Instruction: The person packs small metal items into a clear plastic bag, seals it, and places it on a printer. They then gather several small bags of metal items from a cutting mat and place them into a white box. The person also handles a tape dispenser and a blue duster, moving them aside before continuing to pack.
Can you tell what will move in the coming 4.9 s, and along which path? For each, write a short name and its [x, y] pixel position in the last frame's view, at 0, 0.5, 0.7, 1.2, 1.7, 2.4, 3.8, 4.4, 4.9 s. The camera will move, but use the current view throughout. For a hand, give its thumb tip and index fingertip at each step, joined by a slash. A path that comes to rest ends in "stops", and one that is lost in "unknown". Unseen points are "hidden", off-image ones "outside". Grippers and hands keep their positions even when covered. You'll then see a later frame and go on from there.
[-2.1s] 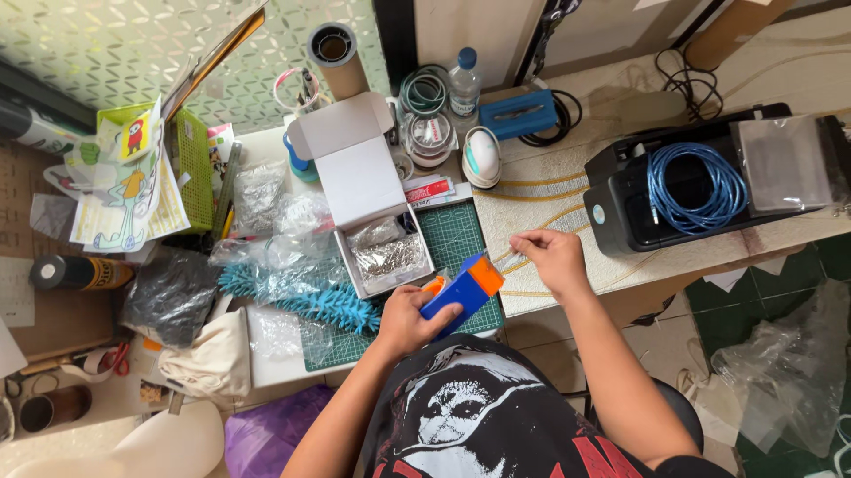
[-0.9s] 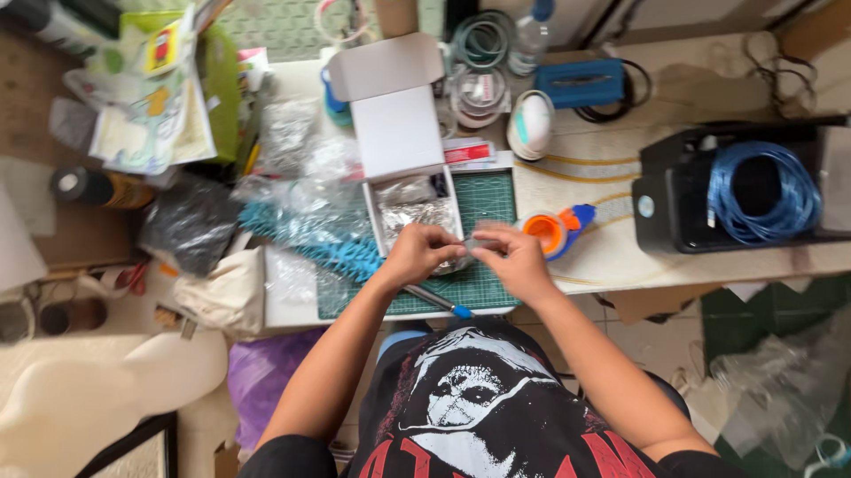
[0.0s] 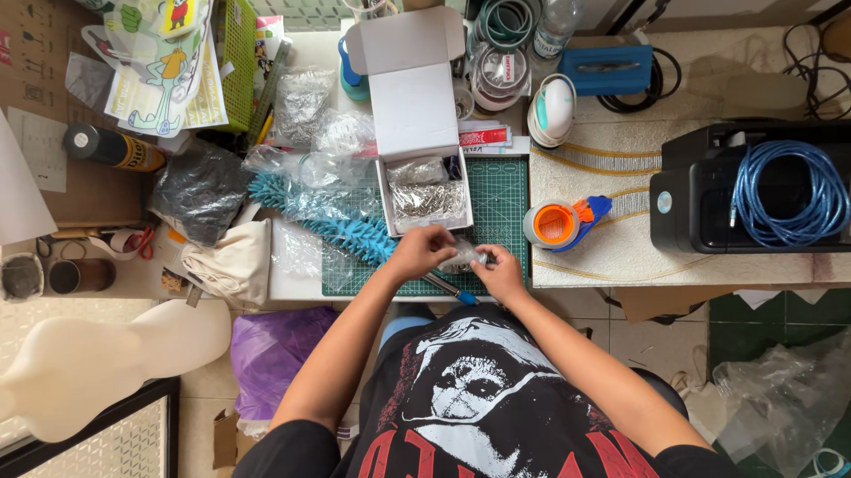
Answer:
small clear bag of metal items: [463, 256] [467, 260] [466, 262] [460, 265] [462, 266] [463, 267] [447, 186] [422, 181] [422, 181]
empty clear zip bag: [326, 177] [326, 177] [326, 177] [326, 177] [326, 177] [326, 177] [326, 177] [341, 152] [457, 201]
left hand: [455, 254]/[450, 245] [461, 263]/[453, 256] [458, 265]/[451, 258] [458, 266]/[447, 260] [455, 258]/[445, 263] [457, 257]/[436, 247] [436, 204]/[440, 194] [334, 182]/[339, 180] [324, 191]/[325, 189]
right hand: [469, 258]/[473, 246] [467, 261]/[470, 250] [469, 261]/[471, 251] [467, 260]/[470, 259] [471, 256]/[475, 258] [462, 255]/[470, 261] [459, 203]/[456, 192] [422, 234]/[426, 208] [456, 215]/[461, 201]

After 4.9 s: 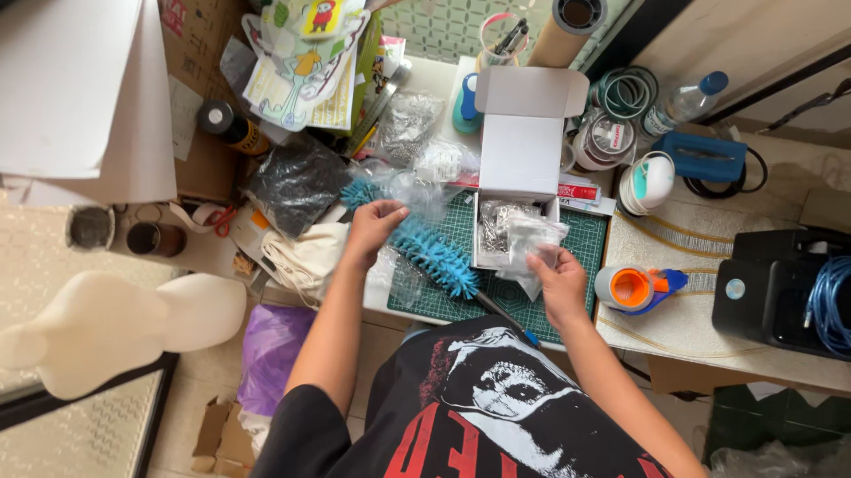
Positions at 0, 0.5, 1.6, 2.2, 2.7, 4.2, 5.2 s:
empty clear zip bag: [535, 247] [348, 332] hidden hidden hidden hidden hidden
clear plastic bag with white label: [441, 162] [441, 162] [503, 232] [506, 274] [467, 289] [369, 348] hidden
left hand: [410, 210]/[407, 207] [349, 347]/[339, 330] [469, 237]/[472, 236] [472, 253]/[482, 253] [416, 262]/[437, 266] [360, 362]/[356, 352] [360, 315]/[361, 311]
right hand: [531, 260]/[536, 248] [447, 240]/[439, 214] [550, 249]/[556, 252] [583, 278]/[539, 268] [499, 292]/[495, 288] [553, 269]/[553, 261] [395, 295]/[390, 264]

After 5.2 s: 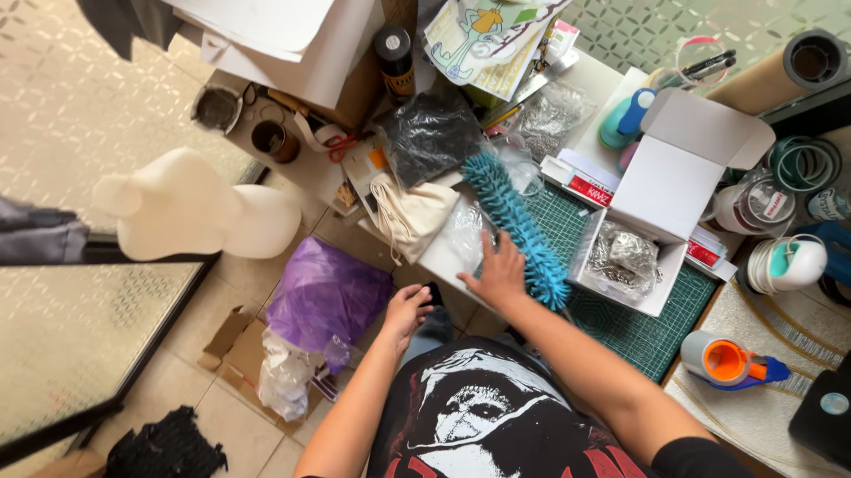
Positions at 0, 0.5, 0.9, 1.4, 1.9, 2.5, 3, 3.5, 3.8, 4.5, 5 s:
white cardboard SUN box: [633, 250] [633, 250] [633, 250] [633, 250] [633, 250] [620, 256] [639, 260] [606, 290] [599, 288] [607, 282] [617, 274]
left hand: [429, 286]/[425, 282] [342, 339]/[329, 336] [346, 312]/[338, 299] [343, 379]/[327, 350] [414, 291]/[418, 292] [500, 272]/[492, 249] [655, 185]/[628, 177] [554, 292]/[550, 272] [546, 289]/[528, 285] [557, 289]/[545, 264] [558, 287]/[562, 253]
right hand: [471, 280]/[478, 249] [461, 234]/[467, 217] [454, 221]/[448, 218] [496, 259]/[494, 257] [450, 325]/[439, 316] [636, 265]/[640, 254] [725, 223]/[693, 215] [599, 335]/[615, 325] [607, 331]/[590, 330] [605, 322]/[611, 308] [592, 327]/[625, 302]

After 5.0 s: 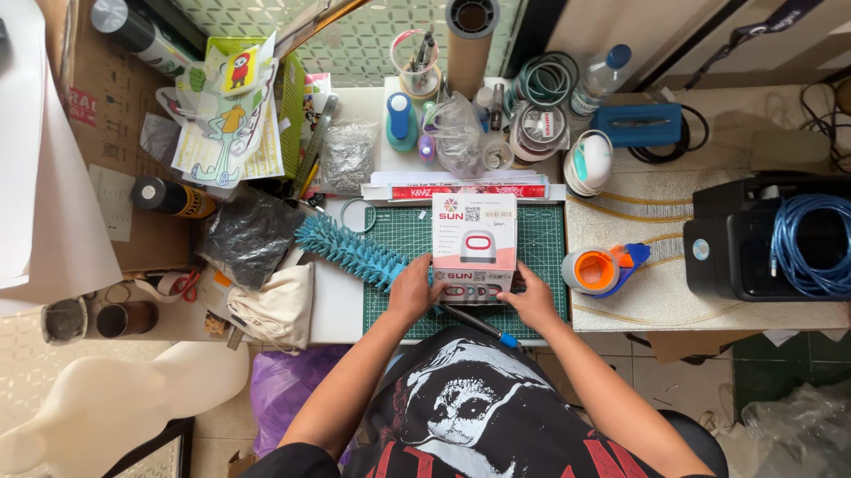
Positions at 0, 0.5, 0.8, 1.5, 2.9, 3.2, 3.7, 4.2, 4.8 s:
white cardboard SUN box: [475, 247] [478, 231] [482, 243] [486, 225] [475, 245] [469, 253] [471, 254] [473, 251] [476, 236]
small clear packet of metal rings: [496, 154] [496, 154] [496, 154] [457, 180] hidden hidden hidden hidden hidden
left hand: [444, 283]/[430, 253] [411, 182]/[421, 195] [478, 166]/[479, 154] [454, 210]/[454, 139] [434, 274]/[443, 271] [435, 282]/[428, 286] [441, 289]/[441, 291] [447, 289]/[443, 284] [444, 277]/[428, 268]
right hand: [498, 296]/[513, 257] [551, 197]/[543, 186] [547, 271]/[534, 261] [547, 189]/[533, 180] [528, 269]/[517, 264] [513, 292]/[505, 279] [509, 290]/[495, 281] [494, 300]/[513, 261] [501, 278]/[518, 250]

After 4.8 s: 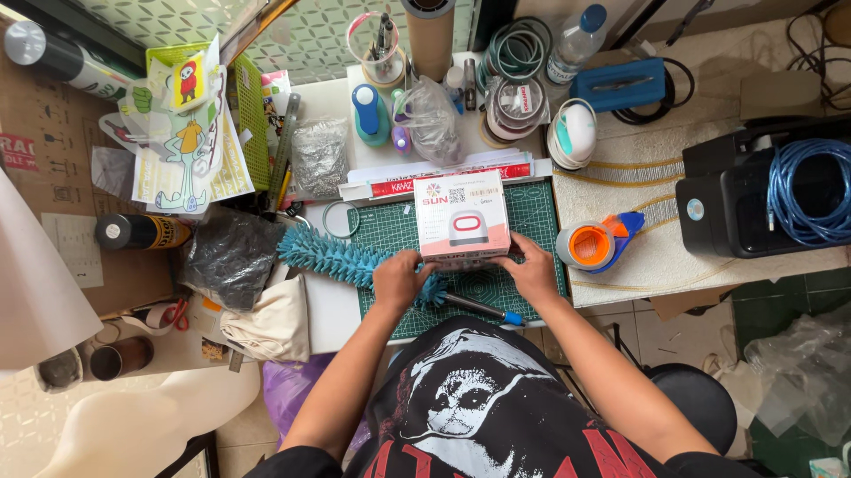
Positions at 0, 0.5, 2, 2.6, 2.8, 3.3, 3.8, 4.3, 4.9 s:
translucent plastic bag with small items: [431, 121] [431, 121] [406, 210] [461, 213] [500, 261] [473, 302] [495, 436] [495, 415] [661, 431]
left hand: [435, 267]/[418, 259] [431, 259]/[435, 218] [239, 187]/[212, 141] [393, 234]/[406, 233] [463, 275]/[470, 275] [422, 360]/[422, 353] outside [504, 468]/[520, 454] outside
right hand: [493, 260]/[507, 229] [490, 260]/[510, 213] [451, 285]/[433, 236] [563, 249]/[495, 229] [567, 324]/[575, 243] [548, 317]/[535, 329] outside [511, 472]/[525, 477] [655, 445]/[640, 439]

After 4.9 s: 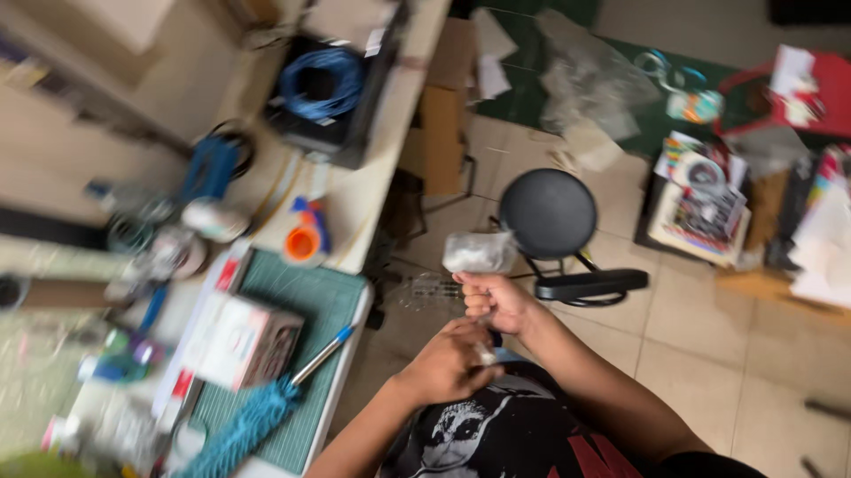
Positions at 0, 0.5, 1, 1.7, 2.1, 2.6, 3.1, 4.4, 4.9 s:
translucent plastic bag with small items: [479, 255] [523, 286] [599, 342] outside outside outside outside outside outside
left hand: [498, 378]/[482, 373] [549, 315]/[539, 303] [561, 349]/[571, 326] outside/[618, 468] outside outside outside outside outside
right hand: [466, 271]/[463, 279] [506, 311]/[503, 299] [581, 338]/[609, 331] outside outside outside outside outside outside

